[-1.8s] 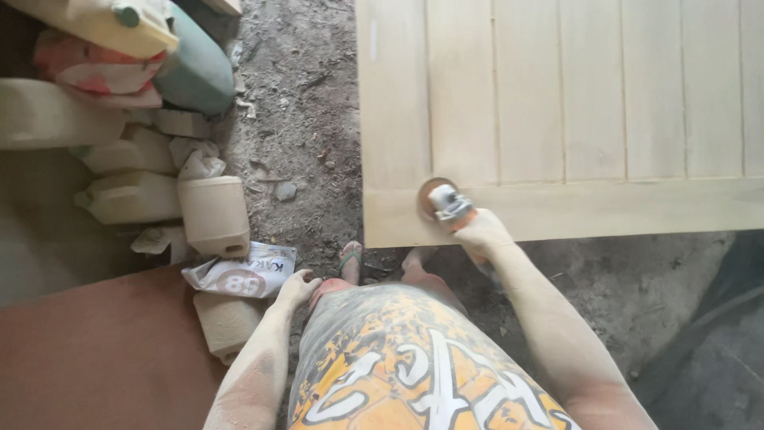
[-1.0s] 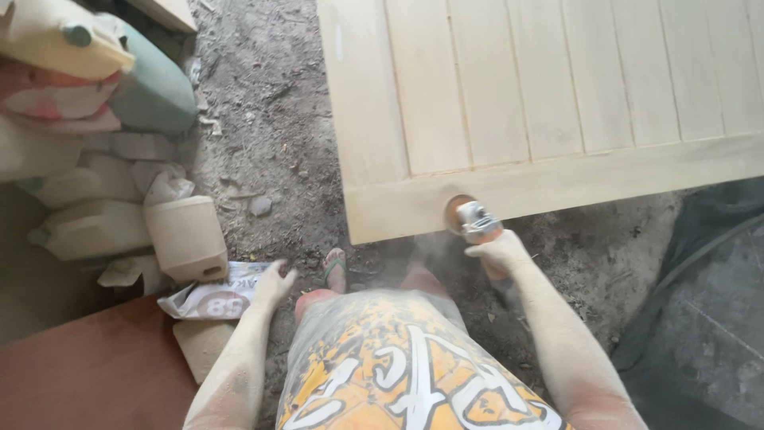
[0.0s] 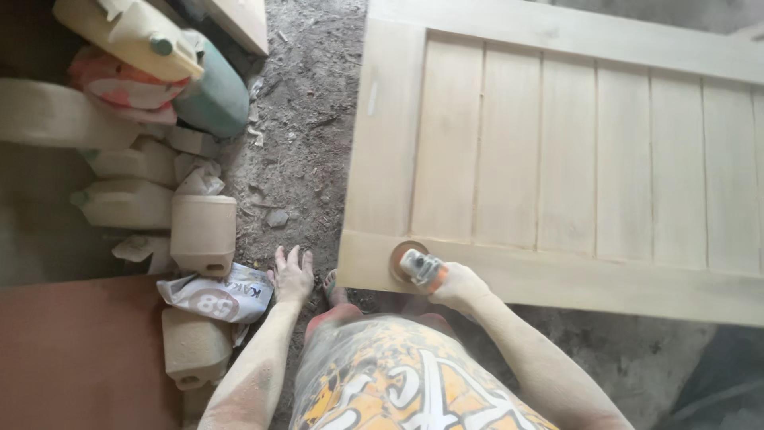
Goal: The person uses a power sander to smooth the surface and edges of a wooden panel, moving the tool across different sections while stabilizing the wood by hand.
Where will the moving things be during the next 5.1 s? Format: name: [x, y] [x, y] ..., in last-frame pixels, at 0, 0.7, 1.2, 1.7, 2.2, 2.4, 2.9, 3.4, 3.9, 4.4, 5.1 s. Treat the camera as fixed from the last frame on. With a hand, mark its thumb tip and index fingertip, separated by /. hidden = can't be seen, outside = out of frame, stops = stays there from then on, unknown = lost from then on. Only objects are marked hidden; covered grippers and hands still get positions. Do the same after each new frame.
orange corded disc sander: [427, 272] [435, 111] [437, 29] [387, 188] [414, 157] [447, 205] outside outside outside outside outside
left hand: [314, 256]/[300, 250] [365, 225]/[343, 213] [361, 218]/[340, 209] [293, 242]/[304, 239] [239, 342]/[242, 347] [254, 317]/[254, 317] [399, 303]/[423, 278] [613, 362]/[591, 343] [467, 374]/[464, 368] [398, 349]/[399, 357] [633, 303]/[629, 303]
right hand: [436, 296]/[440, 281] [424, 122]/[433, 117] [421, 56]/[424, 51] [395, 205]/[394, 196] [405, 177]/[415, 173] [438, 210]/[442, 197] outside outside outside outside outside

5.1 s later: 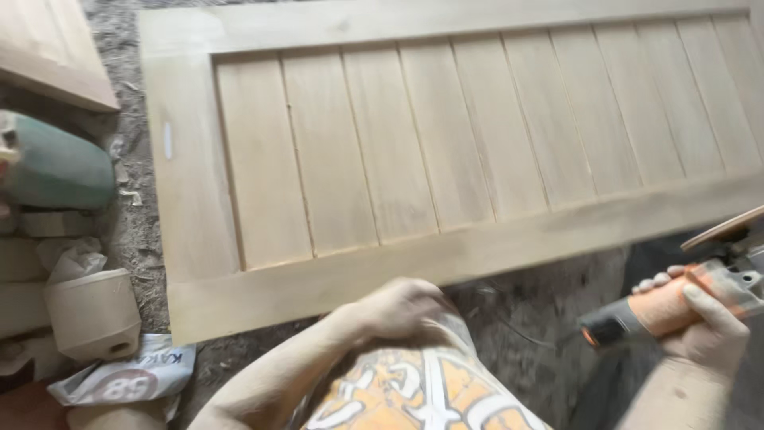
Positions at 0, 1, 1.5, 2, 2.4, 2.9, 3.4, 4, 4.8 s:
orange corded disc sander: [674, 299] [357, 224] [329, 212] [318, 188] [303, 135] [283, 81] [268, 164] [281, 240] [271, 250]
left hand: [423, 303]/[429, 302] [276, 300]/[229, 291] [218, 265]/[191, 262] [205, 249]/[168, 246] stops
right hand: [683, 297]/[674, 282] [372, 238]/[368, 225] [337, 231]/[339, 218] [325, 206]/[328, 194] [304, 153]/[315, 140] [276, 99]/[285, 88] [276, 179]/[281, 168] [293, 243]/[295, 234] [283, 263]/[291, 254]

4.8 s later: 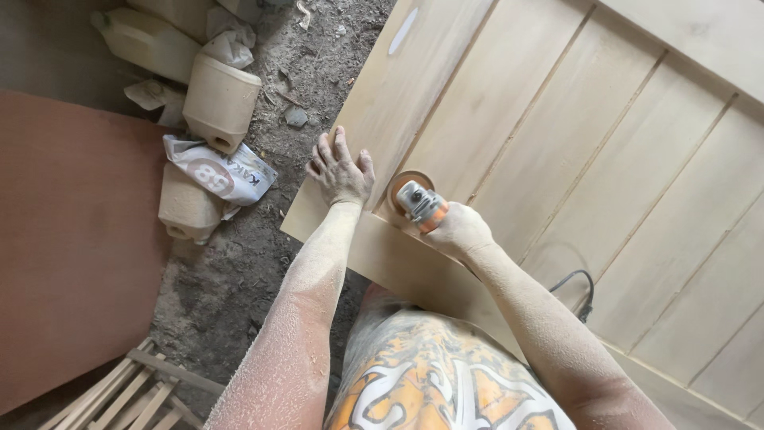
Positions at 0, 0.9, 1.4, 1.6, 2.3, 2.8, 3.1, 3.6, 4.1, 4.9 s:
orange corded disc sander: [424, 208] [444, 186] [472, 160] [449, 187] [505, 236] [579, 125] [616, 85] [659, 104] [549, 229] [578, 160]
right hand: [426, 233]/[437, 225] [446, 214]/[456, 200] [458, 190]/[474, 183] [442, 213]/[458, 194] [502, 258]/[511, 244] [564, 149]/[582, 144] [591, 103]/[618, 95] [632, 124]/[646, 120] [540, 248]/[550, 233] [568, 185]/[579, 171]

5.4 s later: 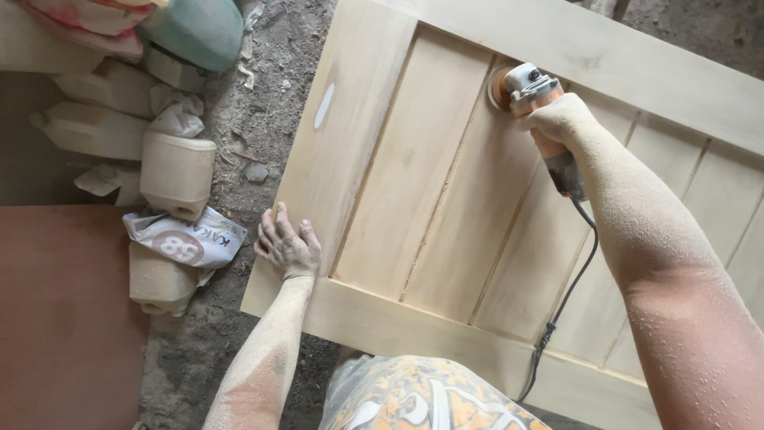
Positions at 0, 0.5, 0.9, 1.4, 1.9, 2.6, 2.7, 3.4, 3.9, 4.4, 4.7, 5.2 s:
orange corded disc sander: [541, 110] [491, 191] [536, 119] [501, 190] [520, 138] [531, 145] [535, 138] [542, 134] [497, 171] [538, 108] [565, 137] [476, 288]
right hand: [519, 131]/[535, 123] [497, 217]/[501, 197] [522, 141]/[539, 135] [503, 209]/[512, 193] [507, 153]/[526, 144] [516, 164]/[531, 152] [517, 157]/[530, 152] [524, 148]/[541, 142] [492, 194]/[505, 178] [523, 128]/[542, 118] [547, 160]/[562, 153] [492, 301]/[492, 281]

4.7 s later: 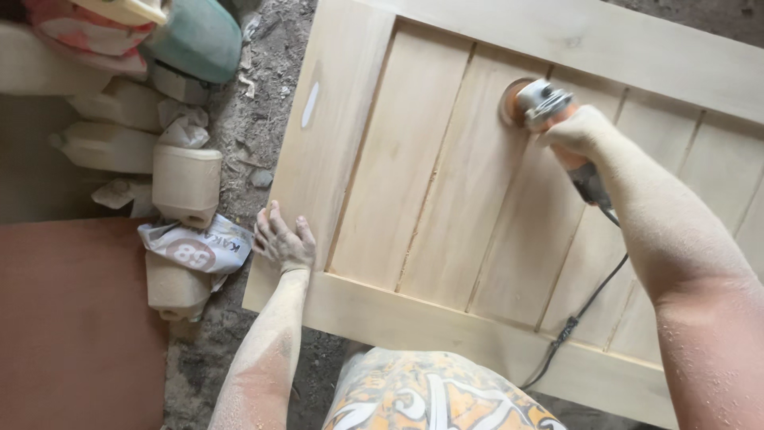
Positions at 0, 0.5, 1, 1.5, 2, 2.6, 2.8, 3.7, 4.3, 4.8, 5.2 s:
orange corded disc sander: [554, 122] [469, 276] [526, 130] [544, 208] [449, 266] [448, 269] [471, 309] [568, 163] [625, 156] [573, 309] [587, 242]
left hand: [302, 219]/[274, 203] [305, 217]/[276, 202] [304, 217]/[275, 202] [307, 215]/[277, 201] [306, 216]/[282, 200] [337, 267]/[307, 255] [340, 269]/[307, 257] stops
right hand: [536, 145]/[553, 138] [485, 289]/[485, 269] [518, 157]/[530, 145] [524, 223]/[532, 212] [460, 286]/[459, 270] [454, 296]/[460, 277] [477, 336]/[486, 318] [555, 185]/[569, 169] [607, 175]/[623, 167] [576, 330]/[574, 306] [587, 269]/[592, 253]

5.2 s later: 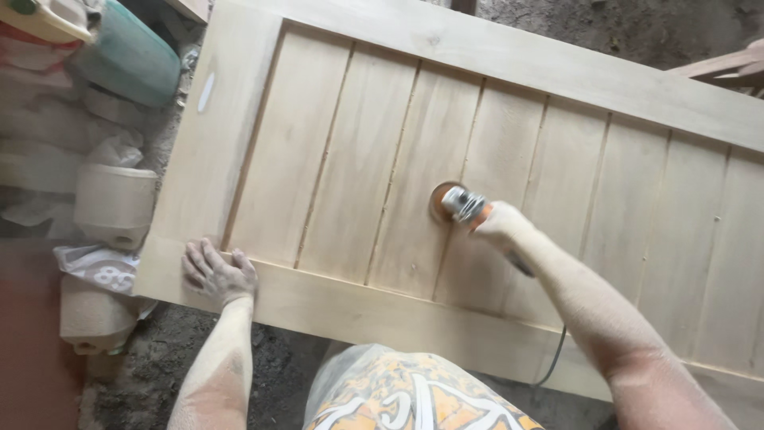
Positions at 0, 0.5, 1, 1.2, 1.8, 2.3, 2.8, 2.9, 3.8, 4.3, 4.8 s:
orange corded disc sander: [470, 210] [492, 111] [451, 217] [440, 266] [444, 190] [484, 105] [462, 230] [456, 267] [432, 227] [424, 265] [494, 256]
left hand: [237, 249]/[204, 240] [238, 250]/[207, 240] [238, 249]/[204, 237] [240, 249]/[205, 238] [240, 253]/[206, 242] [238, 249]/[204, 239] [295, 269]/[262, 258] [307, 270]/[274, 259] stops
right hand: [471, 233]/[477, 221] [476, 127]/[485, 123] [456, 238]/[454, 223] [443, 288]/[444, 269] [443, 213]/[452, 202] [468, 117]/[478, 109] [461, 254]/[473, 248] [456, 290]/[463, 277] [436, 251]/[444, 237] [430, 291]/[436, 274] [488, 270]/[499, 262]

